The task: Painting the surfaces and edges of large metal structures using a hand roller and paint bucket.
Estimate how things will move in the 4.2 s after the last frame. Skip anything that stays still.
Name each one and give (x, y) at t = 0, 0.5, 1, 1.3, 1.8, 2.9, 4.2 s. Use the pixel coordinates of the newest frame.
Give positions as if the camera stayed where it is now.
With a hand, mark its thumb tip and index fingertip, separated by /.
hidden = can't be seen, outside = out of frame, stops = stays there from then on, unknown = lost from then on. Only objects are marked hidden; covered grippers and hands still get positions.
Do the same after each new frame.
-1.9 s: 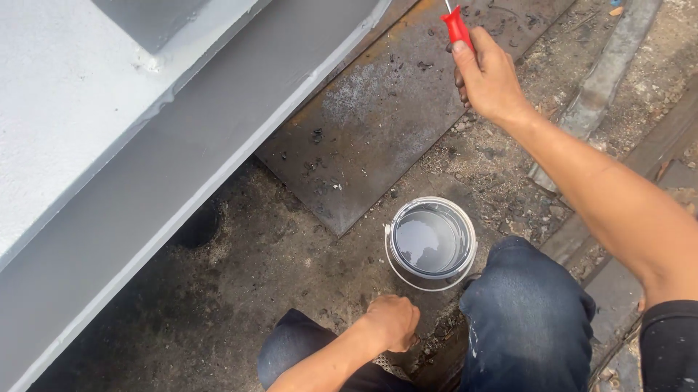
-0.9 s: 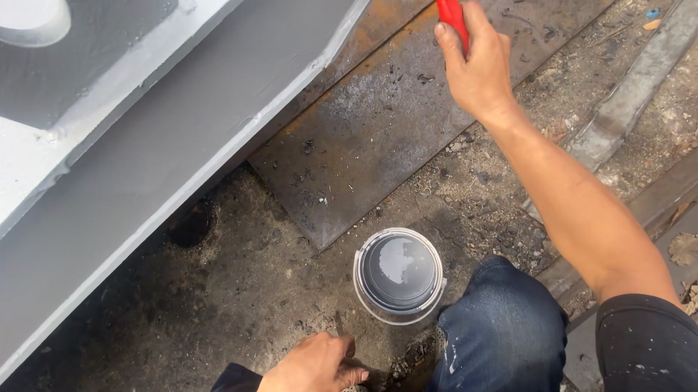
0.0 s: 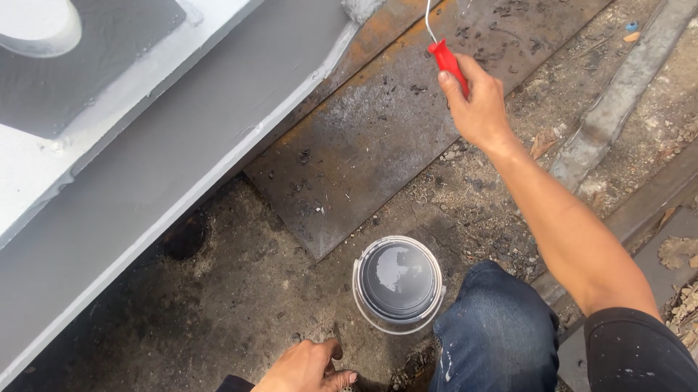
small paint roller with red handle: (438, 50) (449, 32) (487, 59) (465, 46) (426, 82) (361, 114) (380, 87)
left hand: (354, 376)/(329, 359) (357, 375)/(334, 358) (358, 372)/(334, 349) (360, 370)/(338, 348) (367, 360)/(350, 342) (358, 372)/(340, 352) (354, 353)/(330, 335)
right hand: (441, 64)/(447, 49) (460, 58)/(465, 34) (491, 80)/(498, 60) (468, 55)/(461, 50) (428, 56)/(419, 75) (344, 138)/(343, 139) (381, 100)/(365, 119)

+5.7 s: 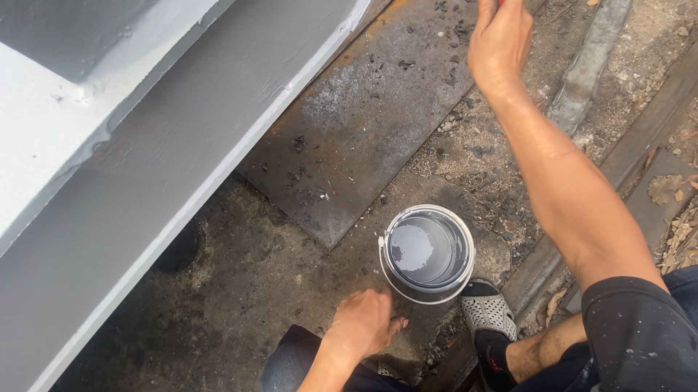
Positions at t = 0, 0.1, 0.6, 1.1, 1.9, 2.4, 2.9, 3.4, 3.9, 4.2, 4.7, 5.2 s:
small paint roller with red handle: (499, 3) (496, 4) (480, 8) (462, 13) (266, 175) (388, 48) (372, 36) (261, 159) (387, 19) (213, 197) (278, 261) (488, 189)
left hand: (404, 329)/(376, 315) (406, 327)/(376, 313) (399, 323)/(370, 307) (399, 331)/(369, 318) (411, 334)/(391, 312) (403, 347)/(372, 334) (402, 348)/(373, 333) (405, 352)/(381, 339) (401, 350)/(372, 334) (405, 347)/(382, 339) (402, 360)/(387, 348) (357, 344)/(347, 340)
right hand: outside outside outside (474, 6)/(444, 28) (265, 202)/(259, 216) (395, 6)/(378, 38) (362, 2)/(345, 50) (264, 190)/(254, 207) outside/(360, 4) (207, 236)/(203, 252) (304, 284)/(314, 273) (517, 211)/(517, 192)

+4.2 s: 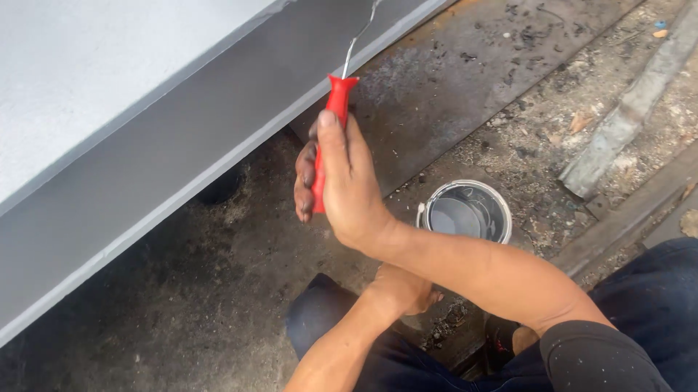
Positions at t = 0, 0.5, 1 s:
small paint roller with red handle: (342, 84) (347, 182) (534, 178)
left hand: (432, 300)/(409, 291) (428, 310)/(413, 299) (405, 270)/(394, 267)
right hand: (331, 115)/(314, 136) (369, 206)/(376, 202) (560, 202)/(563, 186)

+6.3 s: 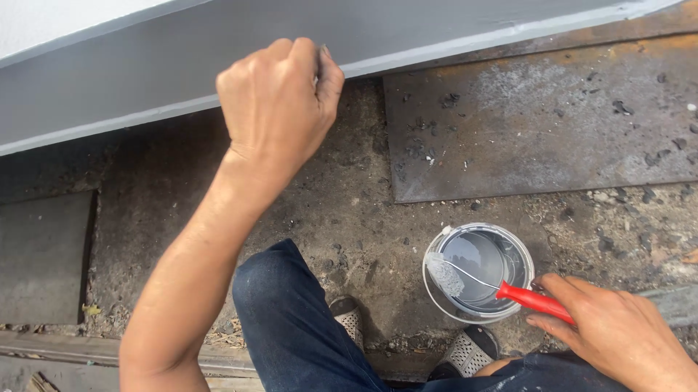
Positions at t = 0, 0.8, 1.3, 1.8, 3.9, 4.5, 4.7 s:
small paint roller with red handle: (504, 291) (508, 289) (508, 292) (515, 290) (524, 290) (533, 277) (490, 253)
right hand: (536, 323)/(548, 287) (537, 322)/(552, 287) (540, 325)/(548, 286) (545, 324)/(561, 286) (552, 325)/(568, 285) (563, 309)/(570, 285) (515, 279)/(509, 261)

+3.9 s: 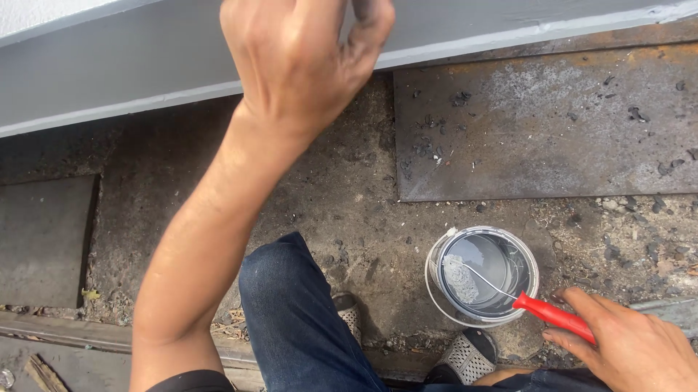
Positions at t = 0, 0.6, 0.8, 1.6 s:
small paint roller with red handle: (523, 302) (533, 289) (491, 262) (535, 316)
right hand: (551, 339)/(569, 299) (563, 323)/(571, 299) (515, 289)/(509, 271) (551, 354)/(567, 341)

